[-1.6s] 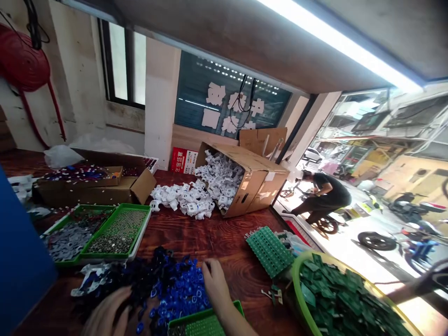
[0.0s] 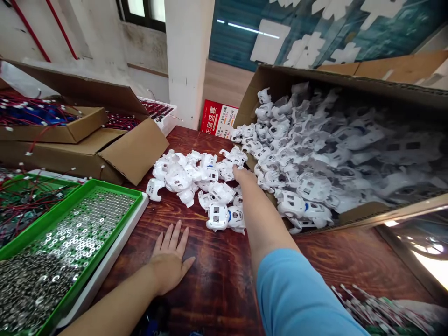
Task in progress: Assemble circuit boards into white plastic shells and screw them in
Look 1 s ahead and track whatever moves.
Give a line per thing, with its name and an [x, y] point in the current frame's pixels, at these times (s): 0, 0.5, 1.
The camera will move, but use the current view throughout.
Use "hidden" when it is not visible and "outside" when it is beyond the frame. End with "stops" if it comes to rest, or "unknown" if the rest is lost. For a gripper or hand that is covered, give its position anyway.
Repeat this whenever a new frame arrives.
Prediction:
bunch of white plastic shells: [225, 207] [218, 216] [212, 226]

